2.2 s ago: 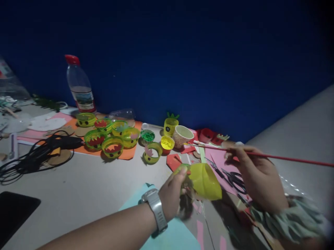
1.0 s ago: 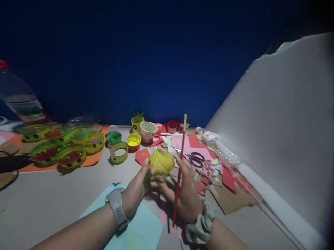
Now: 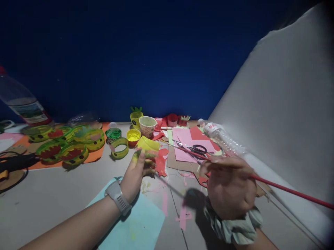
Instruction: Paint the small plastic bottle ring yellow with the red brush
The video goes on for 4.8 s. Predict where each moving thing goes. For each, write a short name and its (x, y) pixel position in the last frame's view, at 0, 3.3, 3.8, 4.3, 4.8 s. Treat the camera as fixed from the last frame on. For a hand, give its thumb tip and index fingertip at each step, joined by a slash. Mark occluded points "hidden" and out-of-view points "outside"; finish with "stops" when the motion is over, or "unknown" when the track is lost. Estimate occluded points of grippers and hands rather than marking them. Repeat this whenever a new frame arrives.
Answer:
long red paintbrush: (250, 176) (222, 185) (225, 187) (222, 184) (229, 180)
left hand: (144, 149)/(153, 153) (147, 149)/(154, 155) (143, 147)/(152, 151) (151, 152)/(152, 153) (138, 146)/(151, 150)
right hand: (238, 166)/(217, 162) (198, 177)/(201, 172) (198, 178)/(200, 172) (201, 177)/(204, 173) (199, 168)/(200, 169)

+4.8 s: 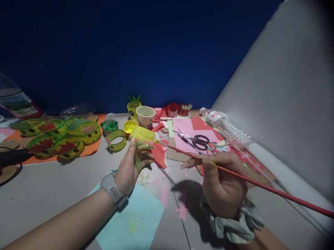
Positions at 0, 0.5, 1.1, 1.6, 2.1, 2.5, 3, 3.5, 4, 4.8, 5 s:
long red paintbrush: (237, 175) (240, 177) (244, 171) (250, 181) (260, 180) (251, 185) (246, 181) (254, 172) (255, 175) stops
left hand: (133, 138)/(147, 142) (140, 140)/(153, 146) (135, 137)/(149, 142) (138, 140)/(154, 144) (140, 139)/(154, 143) (137, 138)/(152, 143) (139, 139)/(150, 144) (138, 137)/(148, 143) (148, 143)/(150, 145) (151, 147)/(147, 140) (148, 144)/(145, 140)
right hand: (201, 161)/(202, 162) (207, 163)/(207, 165) (209, 157)/(209, 159) (202, 163)/(203, 160) (209, 159)/(207, 159) (194, 159)/(192, 163) (210, 165)/(202, 157) (211, 152)/(202, 155) (217, 155)/(210, 158) (216, 158)/(209, 158) (214, 156)/(207, 157)

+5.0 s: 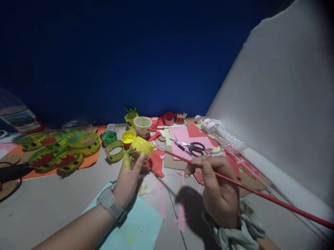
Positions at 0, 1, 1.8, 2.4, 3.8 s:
long red paintbrush: (235, 183) (238, 180) (240, 175) (237, 181) (243, 185)
left hand: (144, 155)/(142, 150) (138, 151)/(144, 152) (136, 149)/(146, 151) (135, 150)/(147, 152) (134, 148)/(149, 152)
right hand: (203, 164)/(197, 166) (200, 161)/(194, 163) (193, 157)/(189, 161) (201, 164)/(194, 166) (203, 166)/(199, 168)

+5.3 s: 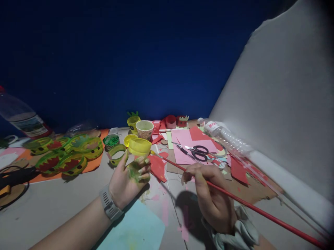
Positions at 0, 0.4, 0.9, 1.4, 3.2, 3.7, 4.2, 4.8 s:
yellow-painted plastic bottle ring: (140, 147) (153, 154) (160, 164) (159, 166) (149, 158) (149, 157) (148, 156) (147, 155)
long red paintbrush: (232, 197) (193, 179) (182, 186) (212, 171) (189, 197) (194, 198) (200, 201) (202, 204)
left hand: (132, 151)/(141, 158) (142, 156)/(156, 161) (160, 174)/(162, 164) (156, 170)/(162, 172) (140, 158)/(154, 168) (141, 158)/(154, 164) (140, 157)/(153, 161) (141, 157)/(152, 162)
right hand: (194, 177)/(190, 176) (177, 183)/(177, 161) (170, 179)/(168, 160) (196, 153)/(196, 144) (196, 206)/(189, 194) (196, 201)/(184, 192) (196, 199)/(182, 190) (189, 199)/(180, 187)

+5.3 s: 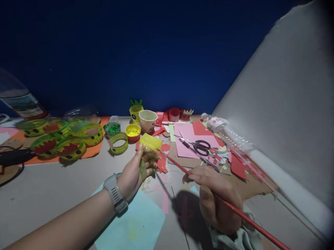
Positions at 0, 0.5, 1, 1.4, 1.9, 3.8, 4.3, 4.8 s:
yellow-painted plastic bottle ring: (150, 144) (151, 144) (149, 143) (152, 149) (152, 152) (154, 146) stops
long red paintbrush: (217, 195) (223, 196) (225, 193) (213, 117) (121, 112) (230, 196) (226, 189) (227, 192)
left hand: (144, 145)/(153, 152) (144, 145)/(155, 152) (143, 144)/(152, 153) (137, 142)/(150, 154) (135, 144)/(155, 156) (147, 146)/(157, 149) stops
right hand: (196, 189)/(193, 178) (204, 190)/(200, 179) (196, 181)/(190, 172) (197, 116)/(196, 123) (113, 110)/(125, 112) (218, 193)/(200, 176) (204, 183)/(197, 170) unknown

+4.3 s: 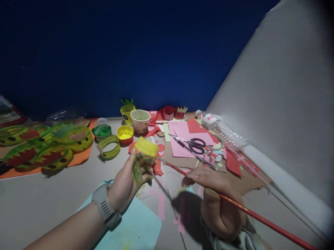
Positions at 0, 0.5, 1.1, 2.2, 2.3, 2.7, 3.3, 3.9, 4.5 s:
long red paintbrush: (224, 198) (226, 201) (227, 205) (232, 205) (233, 205) (235, 207) (240, 210) (236, 214) (231, 211)

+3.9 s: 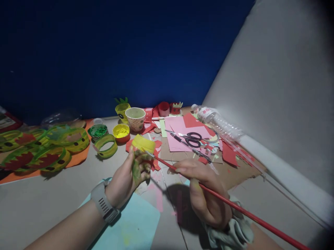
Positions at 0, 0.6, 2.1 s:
yellow-painted plastic bottle ring: (144, 146) (142, 146) (136, 144)
left hand: (136, 149)/(149, 153) (135, 148)/(146, 155) (127, 147)/(140, 149)

